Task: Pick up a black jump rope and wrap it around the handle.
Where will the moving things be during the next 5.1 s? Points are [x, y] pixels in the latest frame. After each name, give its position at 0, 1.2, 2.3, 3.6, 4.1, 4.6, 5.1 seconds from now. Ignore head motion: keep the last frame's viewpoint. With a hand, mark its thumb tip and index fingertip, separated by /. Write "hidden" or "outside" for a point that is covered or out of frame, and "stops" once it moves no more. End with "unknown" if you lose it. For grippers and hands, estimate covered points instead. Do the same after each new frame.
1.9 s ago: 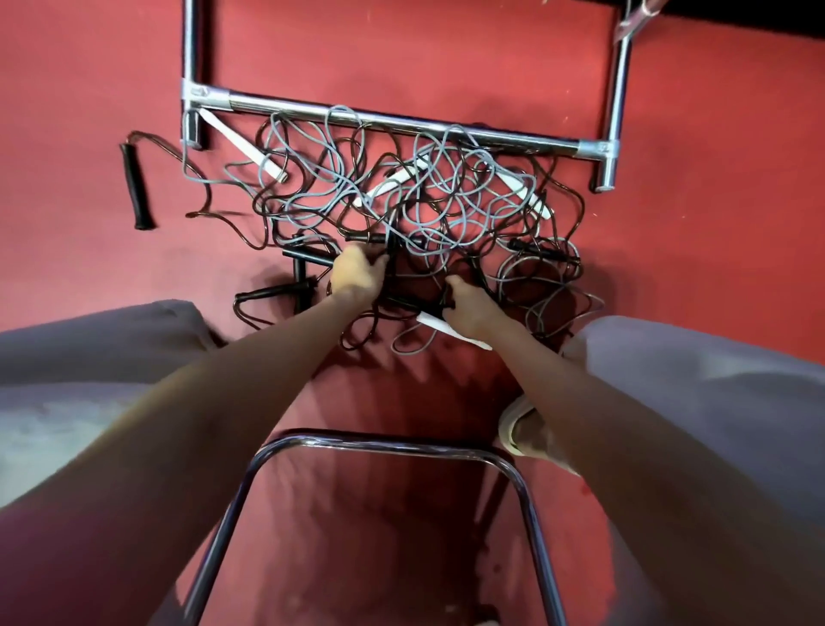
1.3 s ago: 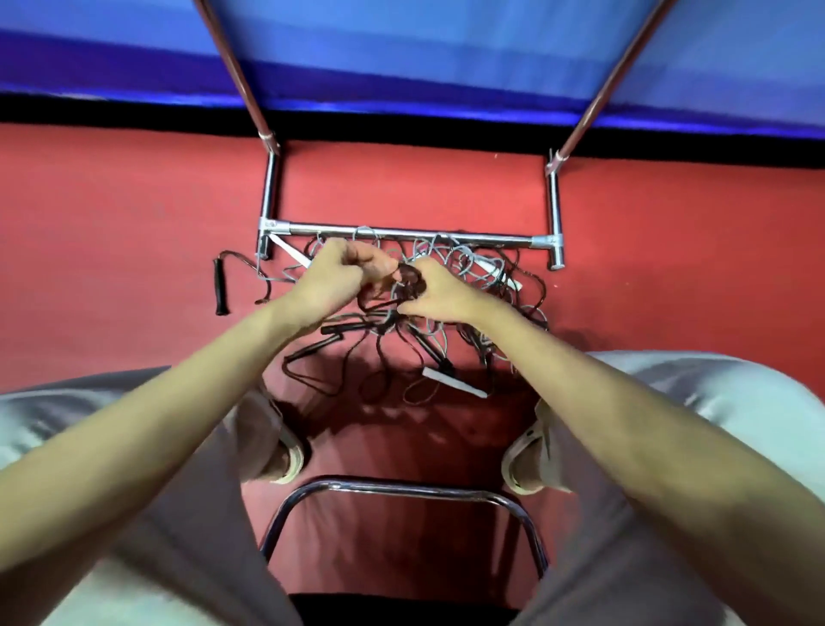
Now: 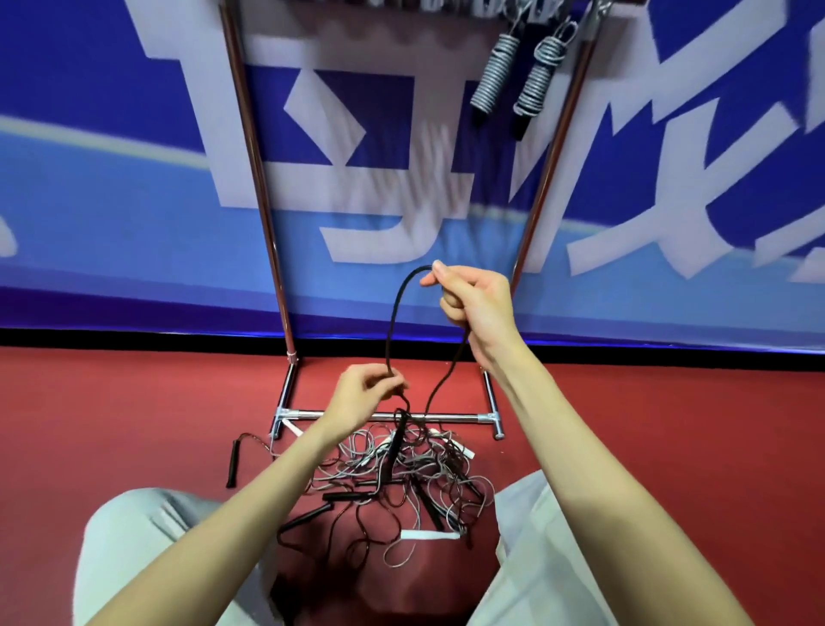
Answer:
black jump rope: [402, 394] [406, 366] [394, 321] [396, 304] [372, 281] [360, 290] [396, 332]
left hand: [399, 382]/[407, 387] [377, 367]/[384, 338] [415, 372]/[385, 356] [409, 335]/[379, 318] [394, 239]/[343, 228] [339, 257]/[334, 261] [401, 362]/[372, 348]
right hand: [434, 265]/[425, 285] [413, 347]/[416, 355] [451, 207]/[458, 200] [431, 184]/[424, 200] [446, 347]/[417, 326] [428, 313]/[433, 318] [441, 160]/[435, 172]

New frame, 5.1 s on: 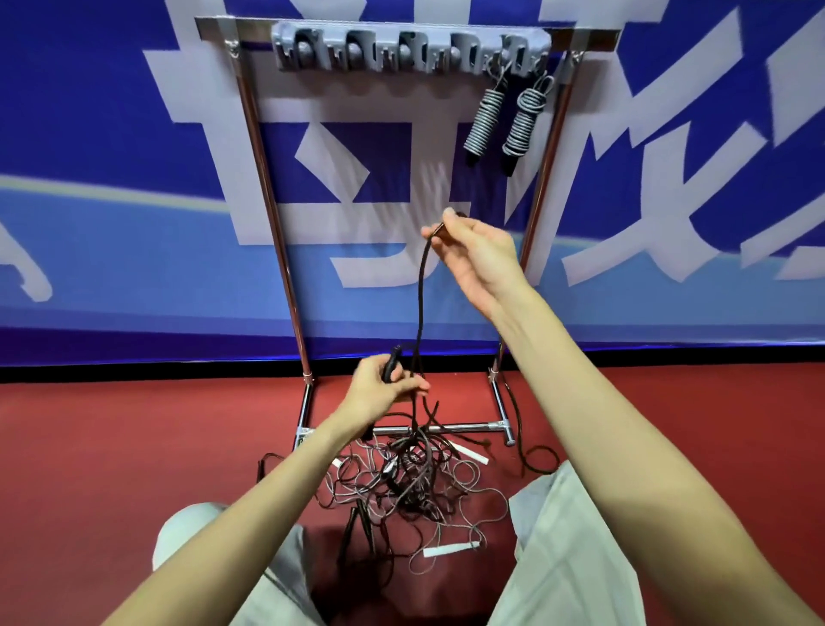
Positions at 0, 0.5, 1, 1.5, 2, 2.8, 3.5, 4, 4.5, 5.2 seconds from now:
black jump rope: [412, 361] [387, 366] [357, 365] [379, 363] [381, 354] [375, 344] [383, 352] [384, 356] [405, 365] [404, 370]
left hand: [418, 385]/[392, 375] [391, 325]/[357, 324] [326, 295]/[291, 304] [330, 325]/[311, 331] [364, 292]/[343, 296] [337, 271]/[330, 289] [376, 353]/[349, 356] [379, 346]/[361, 355] [406, 362]/[382, 356] [386, 367]/[375, 366]
right hand: [443, 216]/[439, 227] [439, 456]/[426, 459] [403, 407]/[415, 419] [417, 328]/[422, 355] [428, 379]/[433, 403] [398, 344]/[400, 343] [421, 308]/[408, 317] [421, 306]/[410, 316] [435, 300]/[425, 305] [408, 333]/[409, 319]

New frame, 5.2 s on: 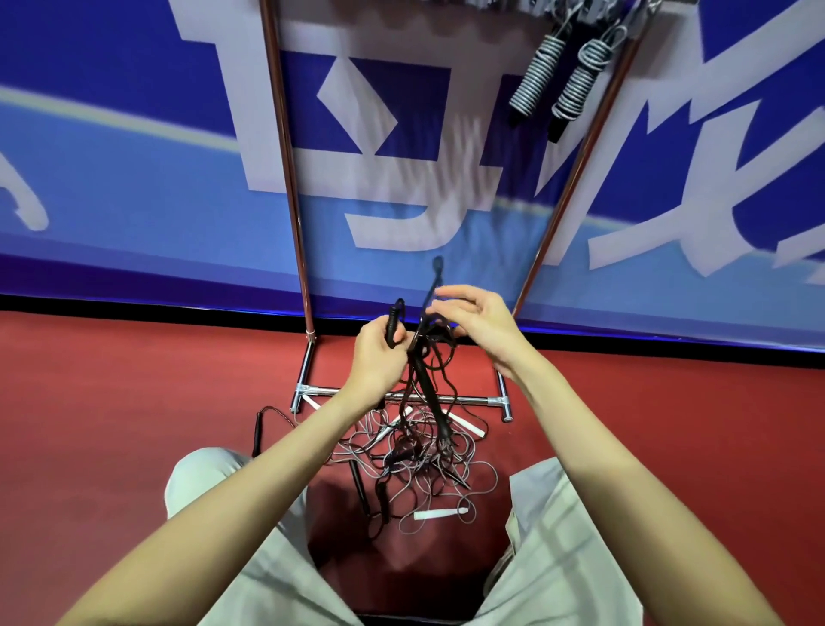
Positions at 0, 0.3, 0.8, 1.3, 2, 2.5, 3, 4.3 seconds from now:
black jump rope: [423, 346] [410, 346] [387, 340] [392, 342] [403, 328] [397, 316] [385, 303] [408, 320]
left hand: [403, 340]/[394, 339] [390, 333]/[382, 332] [370, 337]/[361, 329] [397, 341]/[355, 340] [401, 315]/[373, 308] [388, 280]/[346, 281] [377, 263]/[330, 269] [370, 301]/[336, 299]
right hand: [433, 308]/[434, 293] [440, 306]/[453, 299] [414, 363]/[418, 359] [412, 364]/[405, 353] [433, 313]/[427, 308] [418, 336]/[441, 314] [414, 338]/[412, 323] [443, 313]/[476, 342]

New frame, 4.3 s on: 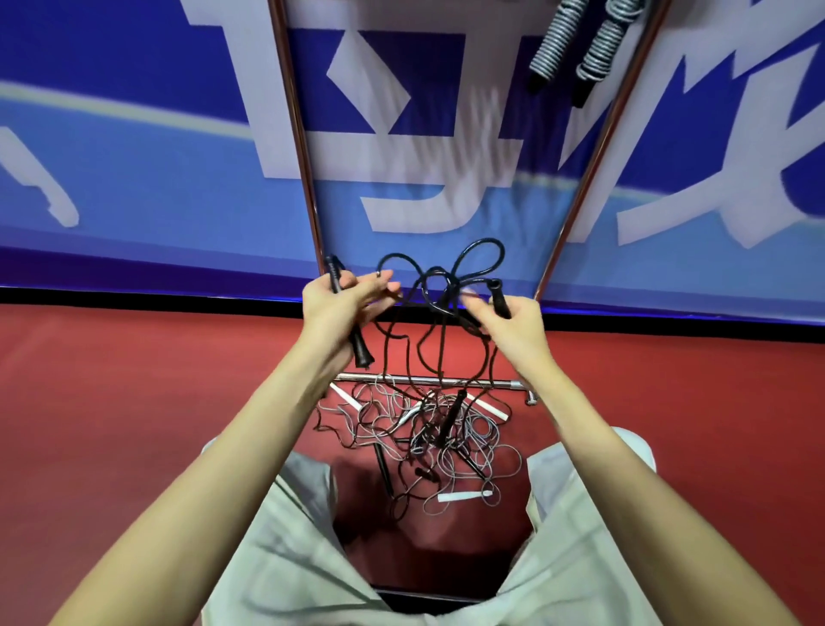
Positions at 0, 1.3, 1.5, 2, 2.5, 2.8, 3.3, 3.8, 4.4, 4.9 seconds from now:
black jump rope: [425, 303] [408, 222] [412, 231] [402, 229] [418, 271] [444, 278] [434, 248] [406, 255] [403, 256] [402, 232]
left hand: [386, 284]/[350, 284] [377, 143]/[347, 133] [392, 137]/[365, 131] [348, 138]/[319, 137] [402, 220]/[364, 215] [455, 251]/[413, 241] [404, 233]/[367, 226] [387, 231]/[359, 221] [387, 238]/[358, 229] [396, 192]/[363, 182]
right hand: [462, 295]/[497, 324] [479, 269]/[477, 253] [461, 280]/[473, 251] [468, 235]/[470, 235] [460, 239]/[460, 241] [461, 236]/[465, 251] [514, 224]/[515, 233] [496, 273]/[478, 244] [475, 212]/[469, 198] [457, 242]/[451, 207]

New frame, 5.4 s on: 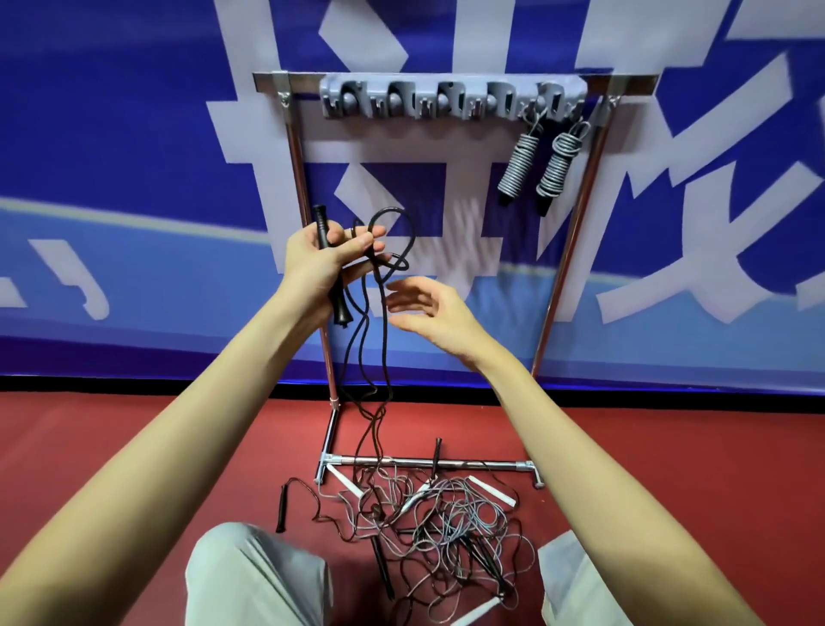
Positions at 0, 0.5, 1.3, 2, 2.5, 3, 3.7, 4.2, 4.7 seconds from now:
black jump rope: [367, 284] [342, 275] [403, 394] [399, 365] [403, 361] [429, 390] [418, 398] [431, 405] [453, 356]
left hand: [369, 243]/[337, 242] [309, 254]/[272, 255] [393, 417]/[370, 386] [397, 310]/[369, 311] [393, 281]/[373, 296] [395, 341]/[410, 332] [431, 381]/[434, 398] [435, 413]/[437, 423] [449, 364]/[456, 377]
right hand: [393, 321]/[388, 292] [478, 256]/[470, 262] [456, 275]/[456, 269] [475, 402]/[452, 383] [453, 417]/[448, 434] [449, 328]/[430, 351] [437, 323]/[433, 333] [474, 326]/[465, 361] [489, 320]/[461, 346]

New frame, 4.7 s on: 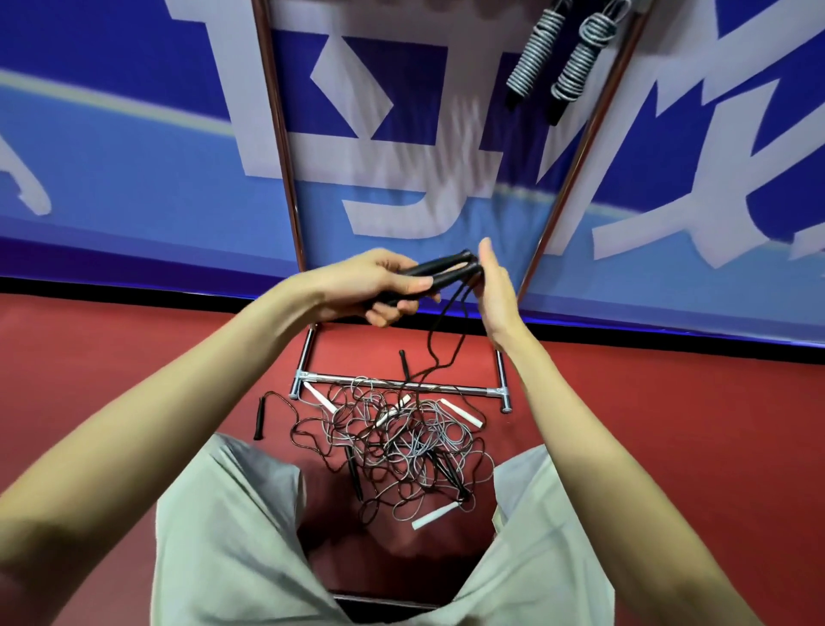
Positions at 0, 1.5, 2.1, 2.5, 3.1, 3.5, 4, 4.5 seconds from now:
black jump rope: [436, 278] [392, 167] [387, 202] [378, 118] [340, 115] [392, 204] [428, 254] [451, 291]
left hand: [430, 285]/[437, 301] [345, 136]/[350, 154] [376, 221]/[385, 233] [370, 70]/[369, 89] [267, 69]/[277, 82] [349, 180]/[348, 190] [414, 238]/[415, 246] [441, 294]/[440, 297]
right hand: [480, 240]/[445, 268] [488, 109]/[481, 152] [485, 79]/[487, 106] [406, 277]/[406, 267] [495, 175]/[490, 205] [481, 231]/[496, 248] [481, 309]/[480, 297] [471, 307]/[472, 310]

